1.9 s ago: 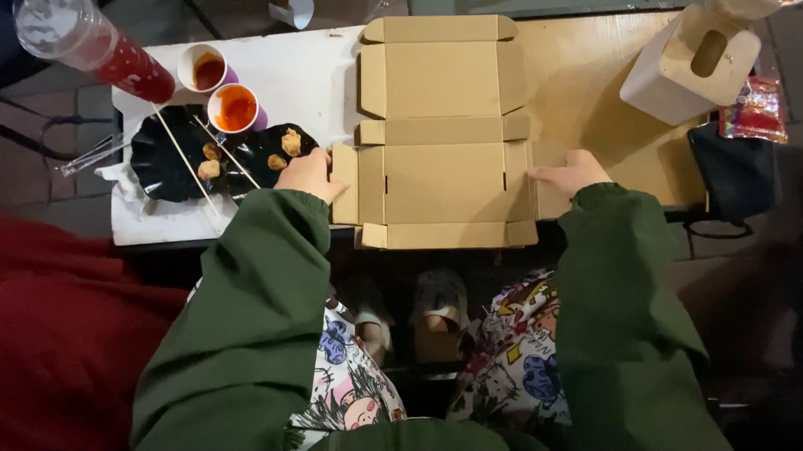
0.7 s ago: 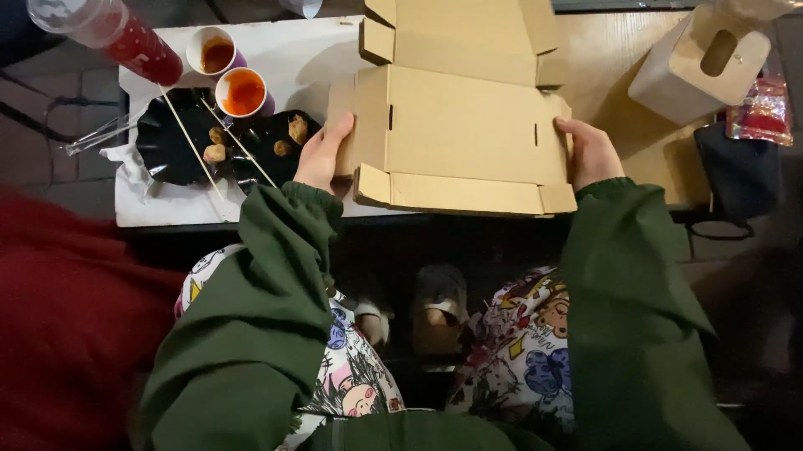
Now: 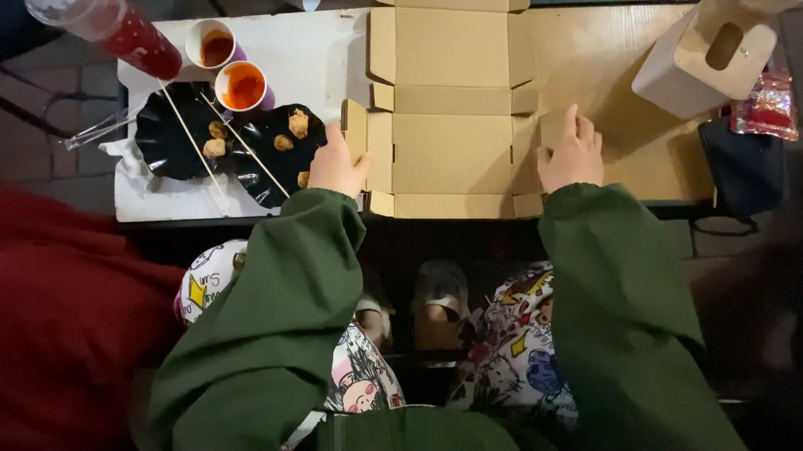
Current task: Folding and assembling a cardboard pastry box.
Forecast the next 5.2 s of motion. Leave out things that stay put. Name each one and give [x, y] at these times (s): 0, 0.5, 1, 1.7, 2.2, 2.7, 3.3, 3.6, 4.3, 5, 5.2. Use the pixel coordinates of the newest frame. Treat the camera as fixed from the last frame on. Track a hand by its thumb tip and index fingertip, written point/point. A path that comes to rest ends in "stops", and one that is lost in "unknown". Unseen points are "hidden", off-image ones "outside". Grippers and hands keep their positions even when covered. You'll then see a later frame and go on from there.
brown cardboard box blank: [452, 128] [462, 121] [463, 120] [473, 136] [460, 134] [445, 137] [441, 139] [448, 126] [461, 131] [439, 136] [444, 132]
left hand: [363, 156]/[340, 131] [367, 171]/[335, 131] [369, 175]/[337, 138] [349, 169]/[352, 174] [315, 172]/[320, 144] [360, 172]/[298, 144] [385, 185]/[354, 154] [350, 170]/[320, 144] [345, 170]/[327, 147] [349, 170]/[326, 142] [363, 190]/[338, 140]
right hand: [541, 150]/[575, 110] [558, 159]/[564, 150] [559, 157]/[559, 143] [571, 158]/[564, 158] [584, 179]/[593, 170] [539, 173]/[555, 157] [512, 178]/[519, 165] [553, 160]/[564, 146] [555, 161]/[560, 146] [530, 185]/[530, 156] [524, 190]/[533, 160]

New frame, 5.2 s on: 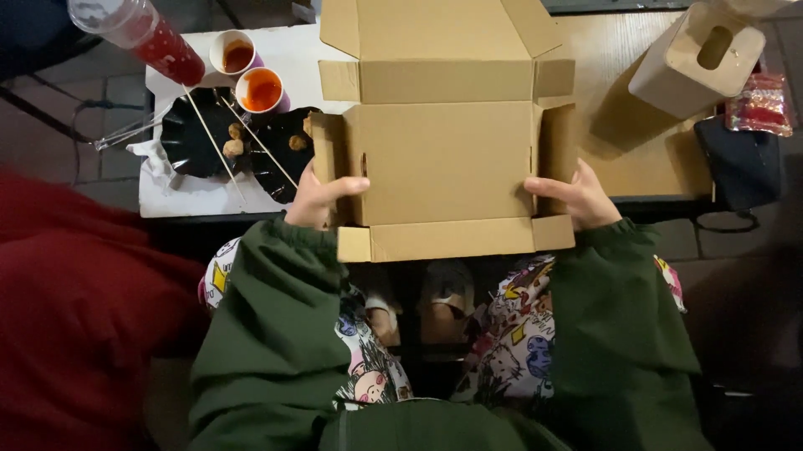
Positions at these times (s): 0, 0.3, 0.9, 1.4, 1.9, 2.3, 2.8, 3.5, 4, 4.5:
brown cardboard box blank: [447, 128] [462, 123] [447, 91] [469, 92] [462, 87] [458, 83] [450, 79] [432, 95] [448, 92] [439, 97]
left hand: [371, 182]/[348, 137] [375, 187]/[350, 139] [404, 175]/[358, 146] [422, 193]/[376, 151] [412, 188]/[362, 147] [406, 182]/[352, 142] [400, 180]/[353, 148] [404, 179]/[353, 146] [413, 182]/[366, 151] [409, 181]/[361, 149]
right hand: [523, 181]/[531, 154] [543, 166]/[563, 143] [547, 142]/[553, 144] [586, 137]/[582, 136] [569, 130]/[556, 140] [574, 123]/[549, 132] [580, 115]/[558, 137] [419, 218]/[424, 208] [417, 217]/[426, 205] [406, 224]/[417, 202]

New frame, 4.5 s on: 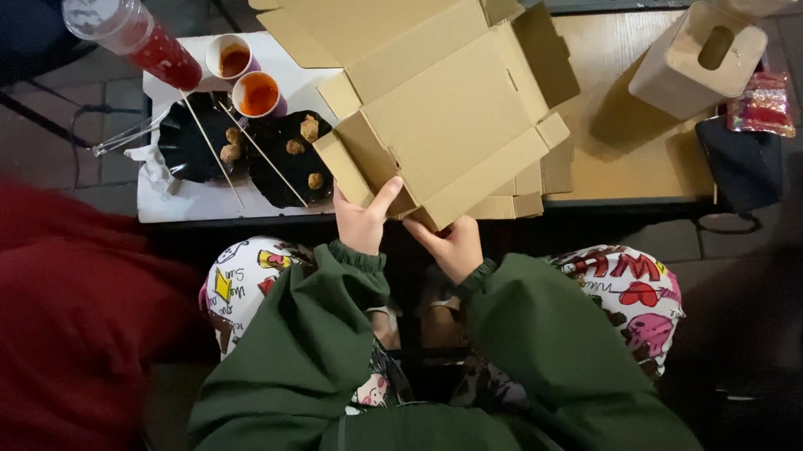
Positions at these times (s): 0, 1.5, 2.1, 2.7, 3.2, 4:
brown cardboard box blank: [439, 100] [426, 114] [440, 122] [435, 133] [435, 139] [441, 145]
left hand: [410, 185]/[361, 153] [358, 176]/[334, 143] [366, 172]/[335, 147] [385, 172]/[358, 157] [377, 167]/[356, 154] [378, 167]/[365, 157]
right hand: [407, 228]/[418, 206] [581, 128]/[605, 95] [536, 140]/[556, 129] [507, 159]/[518, 149] [513, 150]/[526, 140] [522, 152]/[529, 157]

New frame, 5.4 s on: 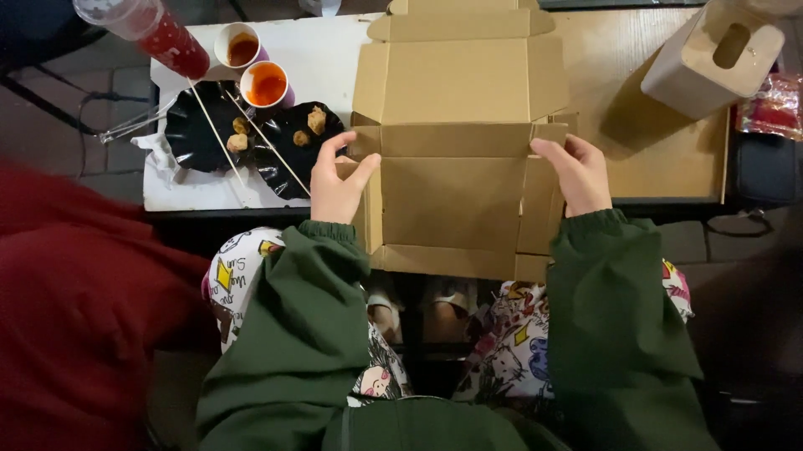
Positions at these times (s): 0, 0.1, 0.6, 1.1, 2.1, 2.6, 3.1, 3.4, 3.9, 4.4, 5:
brown cardboard box blank: [454, 168] [451, 168] [451, 164] [455, 165] [454, 174] [452, 181] [452, 172] [453, 180] [457, 174] [451, 189] [453, 185]
left hand: [375, 162]/[356, 140] [374, 158]/[340, 131] [368, 166]/[360, 158] [383, 169]/[375, 169] [388, 172]/[364, 166] [375, 150]/[363, 168] [386, 154]/[364, 160] [392, 151]/[377, 148] [391, 157]/[373, 142] [389, 148]/[375, 146] [391, 157]/[374, 139]
right hand: [534, 141]/[545, 139] [529, 146]/[556, 169] [525, 154]/[546, 163] [532, 137]/[545, 143] [514, 172]/[538, 169] [541, 129]/[548, 143] [523, 136]/[532, 146] [525, 141]/[534, 153] [522, 142]/[535, 138] [515, 139]/[525, 155] [521, 141]/[525, 136]

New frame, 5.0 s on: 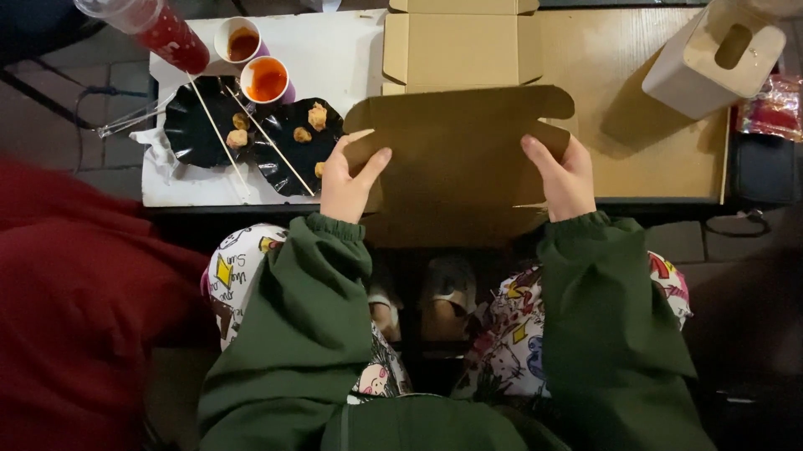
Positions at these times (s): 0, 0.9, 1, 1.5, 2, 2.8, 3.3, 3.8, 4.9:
brown cardboard box blank: [454, 183] [455, 199] [453, 199] [454, 205] [452, 214] [454, 217] [465, 200] [450, 172] [394, 86]
left hand: [393, 154]/[375, 136] [385, 149]/[374, 154] [384, 147]/[376, 155] [385, 141]/[380, 142] [379, 160]/[375, 163] [382, 154]/[382, 160] [409, 154]/[395, 155] [374, 133]/[372, 142] [336, 129]/[320, 137]
right hand: [523, 140]/[527, 134] [537, 131]/[544, 157] [526, 135]/[535, 147] [527, 134]/[534, 140] [533, 138]/[534, 153] [536, 130]/[537, 159] [566, 125]/[588, 135] [525, 151]/[541, 161] [509, 155]/[505, 127]

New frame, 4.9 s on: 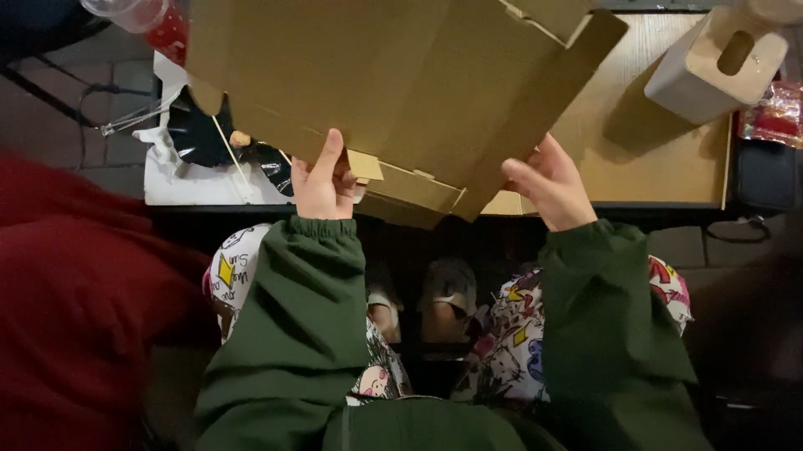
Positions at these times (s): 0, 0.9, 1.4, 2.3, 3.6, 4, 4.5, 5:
brown cardboard box blank: [399, 88] [471, 107] [463, 121] [461, 137] [452, 188] [453, 194] [453, 191] [467, 151]
left hand: [341, 130]/[324, 138] [388, 159]/[377, 145] [369, 182]/[368, 167] [412, 186]/[399, 158] [378, 186]/[378, 170] [388, 172]/[374, 140] [385, 148]/[370, 134] [349, 96]/[344, 75]
right hand: [513, 158]/[510, 130] [548, 153]/[567, 121] [530, 173]/[540, 141] [491, 180]/[498, 167] [499, 175]/[510, 159] [511, 169]/[518, 152] [533, 143]/[538, 139] [578, 75]/[595, 93]

